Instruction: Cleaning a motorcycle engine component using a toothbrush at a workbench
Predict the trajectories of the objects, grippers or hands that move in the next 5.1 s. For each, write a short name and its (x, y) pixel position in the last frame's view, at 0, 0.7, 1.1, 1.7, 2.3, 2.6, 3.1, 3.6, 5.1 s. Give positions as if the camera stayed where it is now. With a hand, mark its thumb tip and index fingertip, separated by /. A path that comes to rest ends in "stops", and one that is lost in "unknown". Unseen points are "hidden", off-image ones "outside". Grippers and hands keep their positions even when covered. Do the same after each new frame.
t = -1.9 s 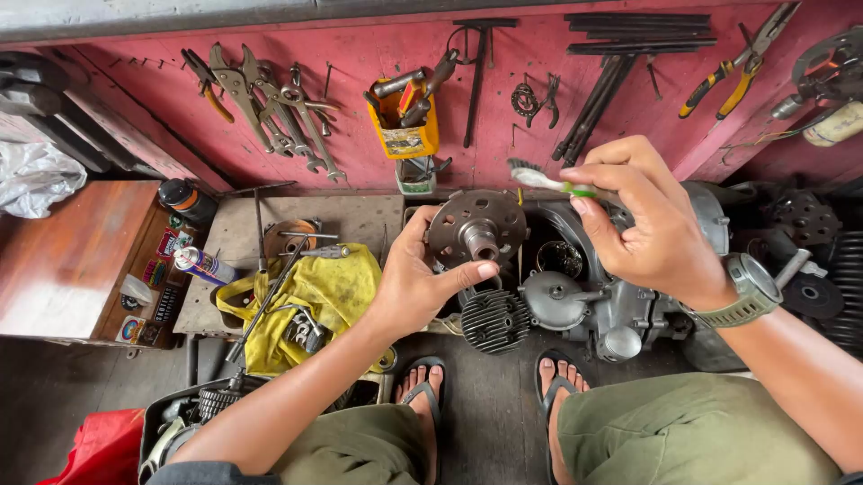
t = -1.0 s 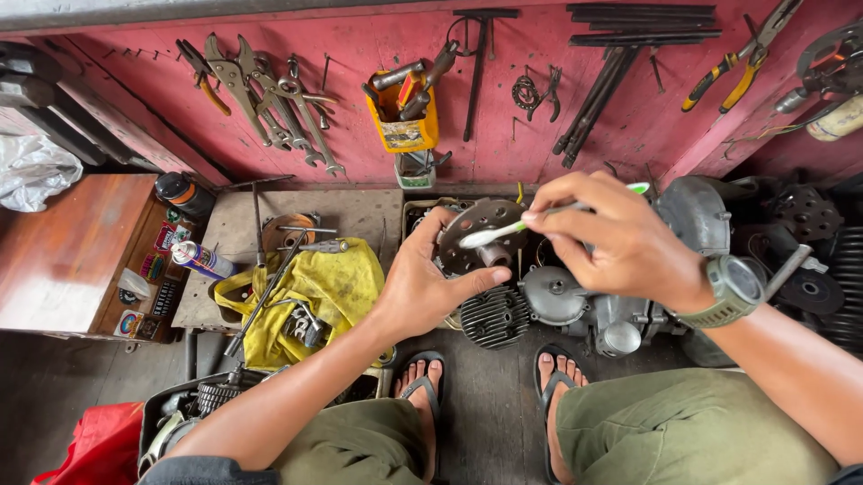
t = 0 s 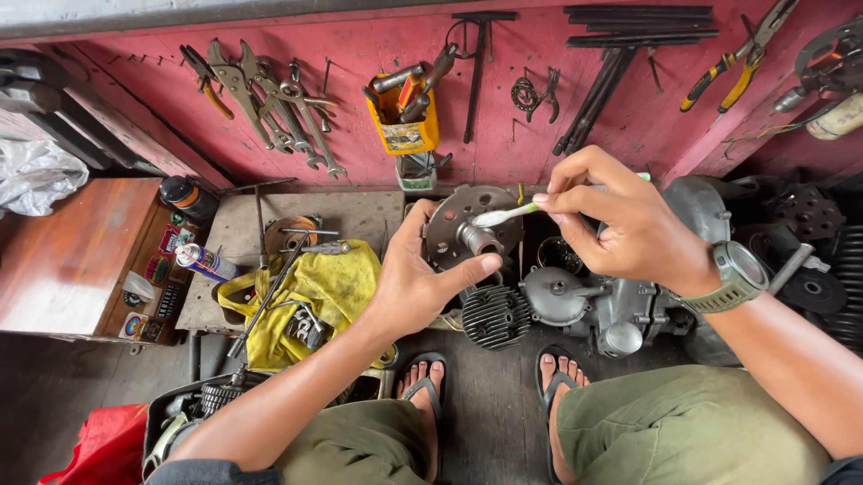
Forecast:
round perforated metal clutch plate with hub: (472, 232) (466, 229) (467, 233) (473, 239) (467, 235) (461, 232) (456, 230) (459, 235) (478, 251)
green and white toothbrush: (560, 201) (577, 208) (570, 205) (570, 199) (559, 219) (560, 218) (580, 198) (581, 200) (562, 214)
left hand: (495, 261)/(463, 222) (478, 248)/(457, 221) (477, 247)/(469, 216) (484, 250)/(479, 225) (478, 247)/(474, 212) (474, 246)/(468, 206) (468, 244)/(462, 206) (475, 251)/(469, 211) (499, 274)/(482, 246)
right hand: (553, 208)/(542, 204) (555, 217)/(561, 215) (547, 217)/(545, 222) (549, 218)/(553, 222) (533, 240)/(531, 240) (537, 242)/(532, 240) (556, 212)/(558, 217) (555, 218)/(555, 220) (545, 217)/(555, 219)

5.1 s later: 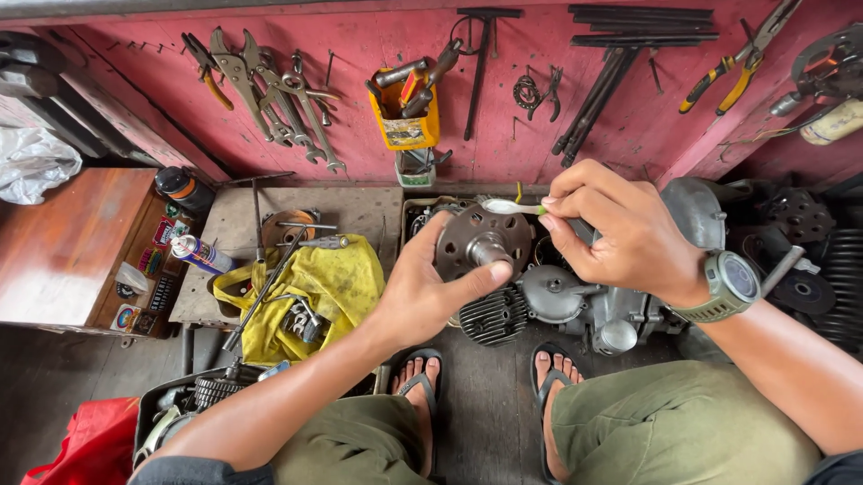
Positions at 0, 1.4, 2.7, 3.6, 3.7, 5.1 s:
round perforated metal clutch plate with hub: (483, 245) (486, 251) (482, 247) (486, 255) (482, 252) (493, 265)

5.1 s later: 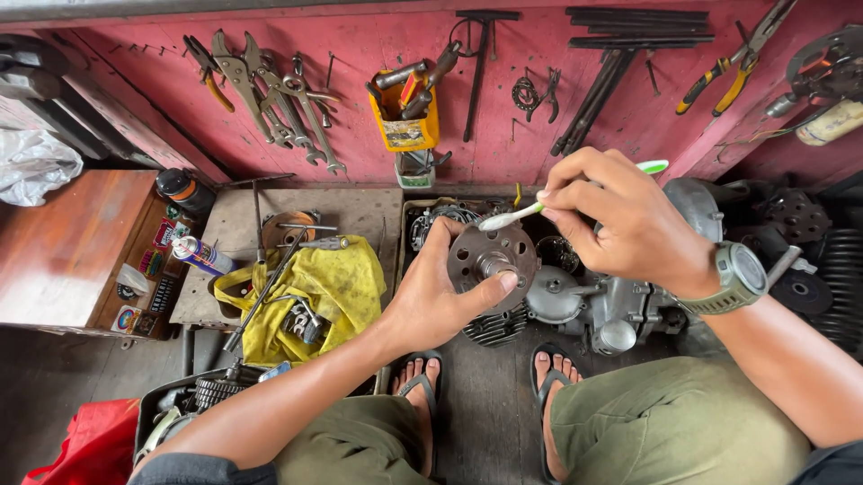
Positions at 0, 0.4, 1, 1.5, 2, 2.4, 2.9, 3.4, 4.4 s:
round perforated metal clutch plate with hub: (491, 261) (493, 264) (492, 258) (486, 253) (486, 251) (480, 243) stops
green and white toothbrush: (566, 197) (564, 204) (585, 191) (571, 205) (562, 215) (590, 196) (576, 202) stops
left hand: (508, 278)/(476, 245) (512, 285)/(480, 249) (512, 279)/(483, 245) (508, 275)/(473, 226) (509, 276)/(473, 223) (498, 267)/(467, 211) (496, 266)/(470, 208) (493, 261)/(473, 200) (494, 263)/(460, 203)
right hand: (546, 206)/(551, 208) (537, 214)/(545, 223) (567, 197)/(570, 198) (549, 218)/(557, 221) (541, 227)/(546, 229) (575, 206)/(581, 203) (557, 213)/(561, 214) (544, 219)/(552, 217) (549, 212)/(552, 211)

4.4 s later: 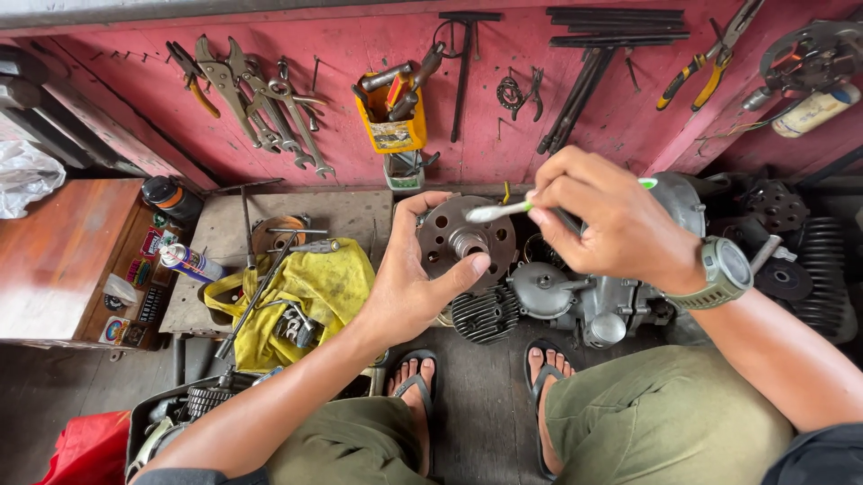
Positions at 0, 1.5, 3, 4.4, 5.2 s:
green and white toothbrush: (557, 201) (562, 183) (567, 210) (561, 188) (579, 174)
left hand: (483, 259)/(448, 202) (495, 274)/(461, 203) (485, 265)/(443, 202) stops
right hand: (536, 209)/(538, 208) (546, 191)/(547, 194) (549, 214)/(555, 215) (541, 194)/(535, 197) (563, 180)/(547, 179)

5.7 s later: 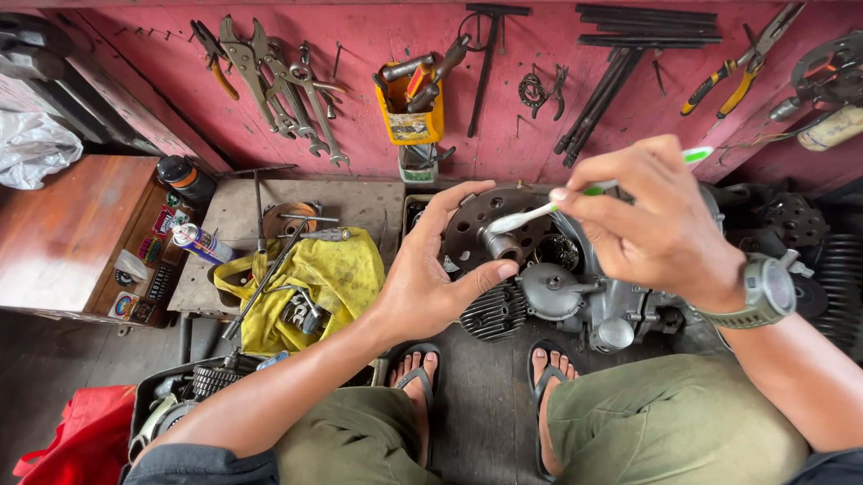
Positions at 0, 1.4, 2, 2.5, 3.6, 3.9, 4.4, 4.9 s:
round perforated metal clutch plate with hub: (495, 230) (498, 233) (497, 242) (498, 243) (488, 228) (476, 215) (479, 224) (477, 203)
green and white toothbrush: (593, 193) (614, 170) (583, 191) (582, 182) (593, 171) (588, 177) (611, 164) (595, 183)
left hand: (511, 264)/(490, 187) (495, 253)/(478, 190) (478, 232)/(492, 206) (481, 233)/(488, 205) (472, 218)/(471, 188) (471, 220)/(444, 189) (453, 209)/(444, 197) (430, 197)/(427, 196)
right hand: (578, 197)/(560, 202) (596, 178)/(581, 177) (579, 191)/(561, 208) (576, 185)/(558, 201) (580, 174)/(564, 187) (575, 182)/(557, 192) (590, 164)/(579, 167) (574, 193)/(564, 198)

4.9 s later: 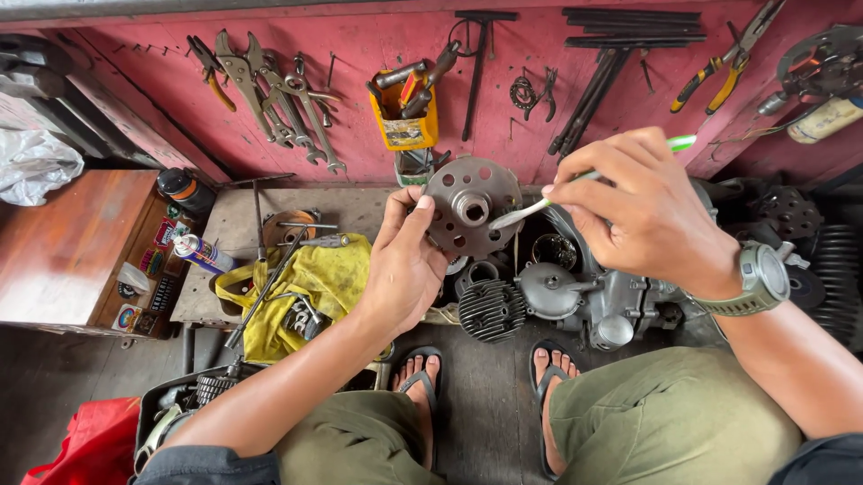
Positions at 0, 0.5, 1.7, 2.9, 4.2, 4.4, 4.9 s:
round perforated metal clutch plate with hub: (472, 207) (467, 201) (452, 201) (455, 209) (463, 218) stops
green and white toothbrush: (585, 185) (560, 207) (563, 204) (584, 202) (570, 173) (550, 195) (557, 192)
left hand: (426, 203)/(423, 202) (419, 195)/(428, 199) (394, 188)/(438, 173) (396, 187)/(449, 174) (480, 223)/(462, 193) (479, 222)/(455, 194) (476, 220)/(448, 190)
right hand: (565, 194)/(555, 199) (539, 215)/(531, 214) (543, 213)/(535, 211) (562, 206)/(556, 208) (586, 183)/(543, 188) (574, 213)/(527, 209) (578, 211)/(534, 209)

